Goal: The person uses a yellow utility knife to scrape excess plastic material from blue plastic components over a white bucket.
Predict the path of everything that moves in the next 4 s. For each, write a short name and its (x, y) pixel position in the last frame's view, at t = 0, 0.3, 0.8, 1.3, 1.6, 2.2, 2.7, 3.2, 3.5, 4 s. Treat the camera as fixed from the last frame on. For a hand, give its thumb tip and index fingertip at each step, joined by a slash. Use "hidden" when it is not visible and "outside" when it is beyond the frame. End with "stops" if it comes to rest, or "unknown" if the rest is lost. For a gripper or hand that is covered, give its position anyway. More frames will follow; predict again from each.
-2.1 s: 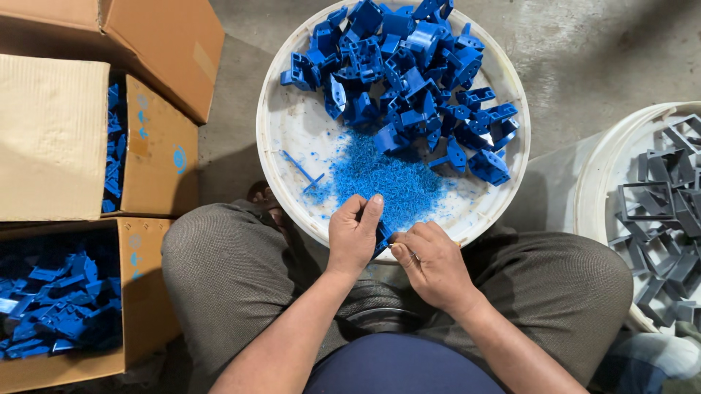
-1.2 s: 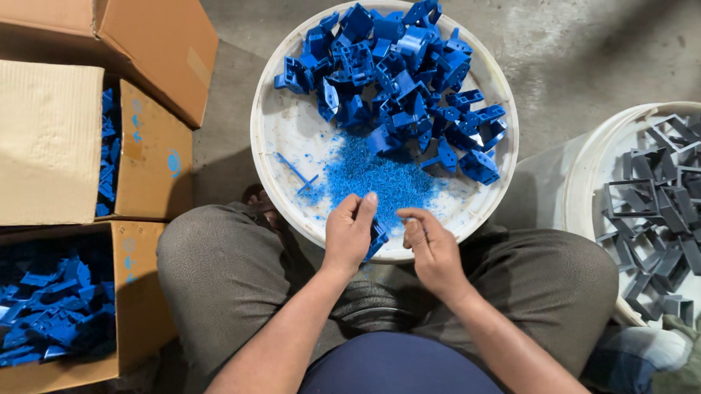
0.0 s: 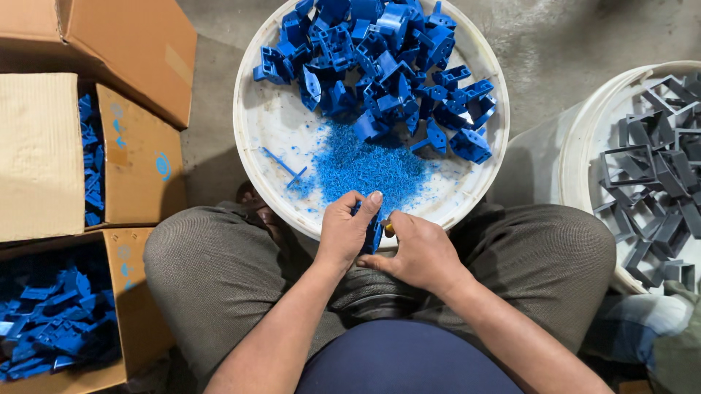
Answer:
blue plastic component: (372, 231) (371, 229) (371, 228) (370, 229) (372, 228) (371, 228) (369, 213) (367, 214) (366, 205) (371, 181)
yellow utility knife: (389, 229) (386, 237) (384, 236) (386, 233) (388, 240) (387, 242) (394, 224) (395, 231) (402, 215) (403, 177)
left hand: (378, 195)/(374, 215) (375, 193)/(372, 214) (373, 191)/(372, 212) (372, 189)/(370, 211) (373, 190)/(371, 212) (372, 190)/(371, 212) (344, 187)/(359, 197) (344, 190)/(358, 199) (358, 180)/(357, 188) (371, 144)/(366, 161)
right hand: (363, 264)/(392, 229) (362, 256)/(393, 236) (360, 256)/(391, 240) (361, 255)/(391, 240) (359, 256)/(395, 245) (361, 255)/(397, 248) (368, 237)/(398, 238) (372, 232)/(396, 240) (378, 226)/(400, 225) (374, 206)/(404, 184)

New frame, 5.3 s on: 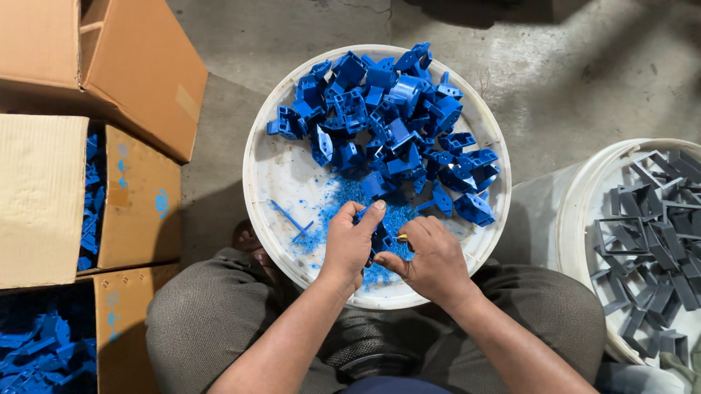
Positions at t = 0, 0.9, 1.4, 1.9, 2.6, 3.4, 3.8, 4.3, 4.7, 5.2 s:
blue plastic component: (378, 236) (374, 233) (378, 235) (378, 243) (374, 232) (372, 230) (374, 238) (485, 187) (522, 190) (505, 201)
yellow utility knife: (402, 238) (399, 251) (404, 240) (396, 251) (400, 244) (403, 238) (408, 236) (474, 240) (499, 246) hidden
white bucket with lid: (377, 176) (377, 176) (377, 176) (377, 176) (377, 176) (377, 176) (377, 176) (364, 188) (385, 185) (375, 205)
left hand: (379, 203)/(371, 221) (384, 209)/(376, 217) (363, 198)/(364, 216) (364, 196)/(364, 227) (354, 196)/(360, 217) (343, 199)/(353, 220) (350, 206)/(359, 223) (254, 192)/(230, 201) (275, 210)/(265, 224) (268, 240)/(267, 256)
right hand: (373, 262)/(408, 243) (372, 266)/(409, 265) (376, 267)/(404, 246) (371, 269)/(402, 259) (373, 266)/(402, 257) (390, 246)/(386, 240) (391, 249)/(391, 241) (489, 195)/(481, 195) (530, 202)/(518, 203) (518, 201)/(504, 204)

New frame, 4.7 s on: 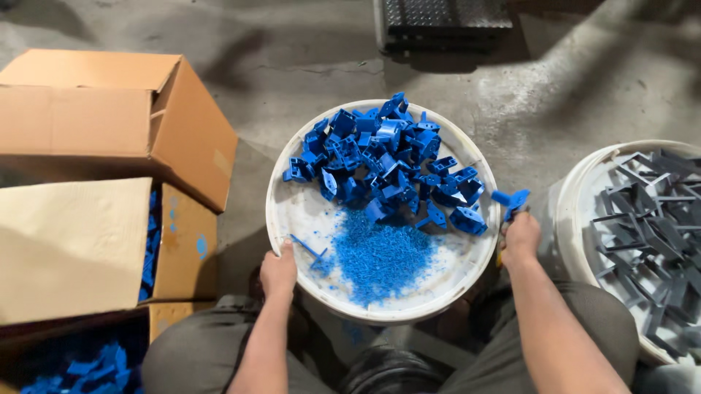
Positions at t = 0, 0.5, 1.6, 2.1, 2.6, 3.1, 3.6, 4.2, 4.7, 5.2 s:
blue plastic component: (512, 201) (498, 213) (422, 257) (342, 262) (342, 273) (341, 269) (348, 270) stops
yellow utility knife: (501, 256) hidden (439, 307) (400, 294) (381, 284) (379, 286) (376, 281) (386, 292) (380, 288) (377, 291)
white bucket with lid: (382, 211) (375, 229) (375, 218) stops
left hand: (289, 243)/(283, 257) (285, 270)/(286, 286) (384, 275)/(379, 256) (322, 247)/(334, 248) (330, 262)/(327, 265) (329, 257)/(328, 260) (336, 258)/(334, 263) stops
right hand: (521, 211)/(511, 214) (509, 211)/(497, 216) (435, 256)/(428, 261) (401, 293)/(383, 291) (395, 297)/(375, 287) (397, 297)/(380, 287) (395, 292)/(381, 277) (399, 301)/(388, 288) (396, 299)/(383, 284) (397, 299)/(384, 284)

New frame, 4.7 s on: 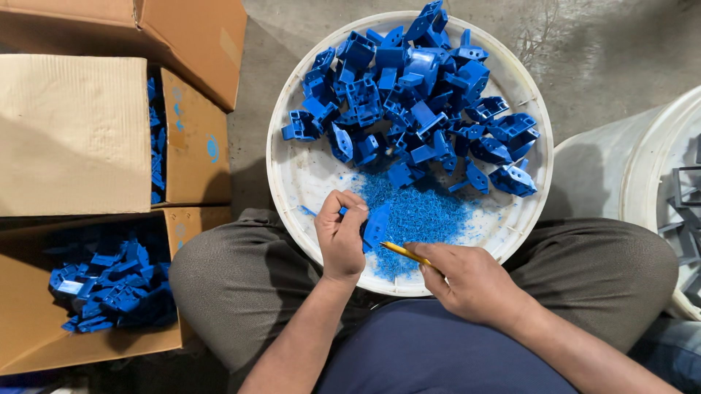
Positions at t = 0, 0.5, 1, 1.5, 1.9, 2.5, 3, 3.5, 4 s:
yellow utility knife: (405, 253) (402, 256) (392, 255) (397, 256) (415, 243) (402, 253) (399, 250) (401, 236) (397, 235)
right hand: (422, 269)/(409, 248) (424, 268)/(411, 249) (425, 276)/(401, 250) (425, 278)/(406, 251) (428, 262)/(417, 232) (419, 268)/(404, 246) (419, 266)/(406, 241) (425, 266)/(410, 238) (419, 266)/(402, 243)

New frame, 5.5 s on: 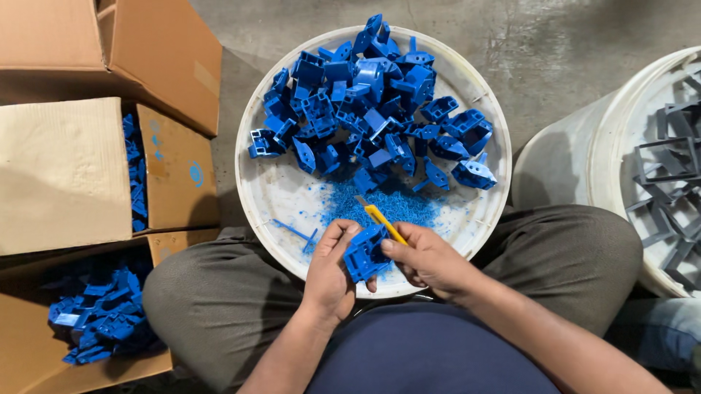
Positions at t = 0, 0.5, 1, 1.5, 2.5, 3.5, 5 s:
blue plastic component: (367, 254) (364, 235) (353, 240) (365, 254) (364, 248) stops
yellow utility knife: (384, 223) (392, 220) (402, 239) (384, 261) (387, 254) (387, 243) (392, 246)
left hand: (347, 229)/(361, 231) (377, 253)/(362, 214) (369, 270)/(364, 227) (378, 286)/(380, 242) (389, 269)/(378, 241) (397, 260)/(371, 229) (388, 261)/(376, 235)
right hand: (389, 243)/(388, 246) (392, 234)/(397, 243) (407, 253)/(396, 228) (395, 270)/(394, 254) (398, 262)/(392, 246) (401, 256)/(395, 237) (402, 257)/(400, 242)

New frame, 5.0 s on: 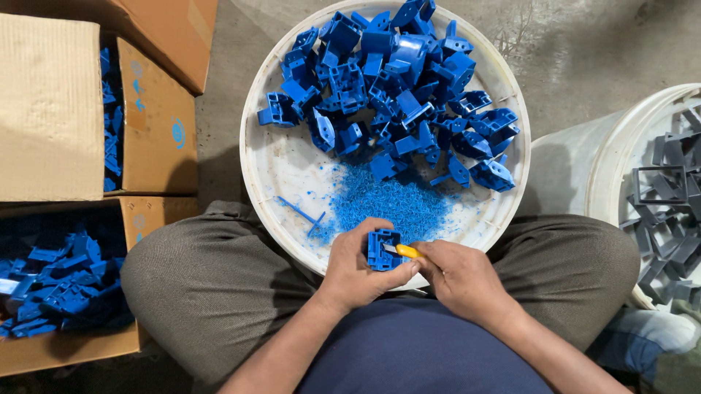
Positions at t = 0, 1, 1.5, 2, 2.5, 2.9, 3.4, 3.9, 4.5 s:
right hand: (417, 264)/(415, 247) (416, 260)/(418, 260) (418, 263)/(408, 235) (418, 253)/(417, 257) (413, 254)/(416, 260) (414, 257)/(414, 262) (419, 262)/(413, 243) stops

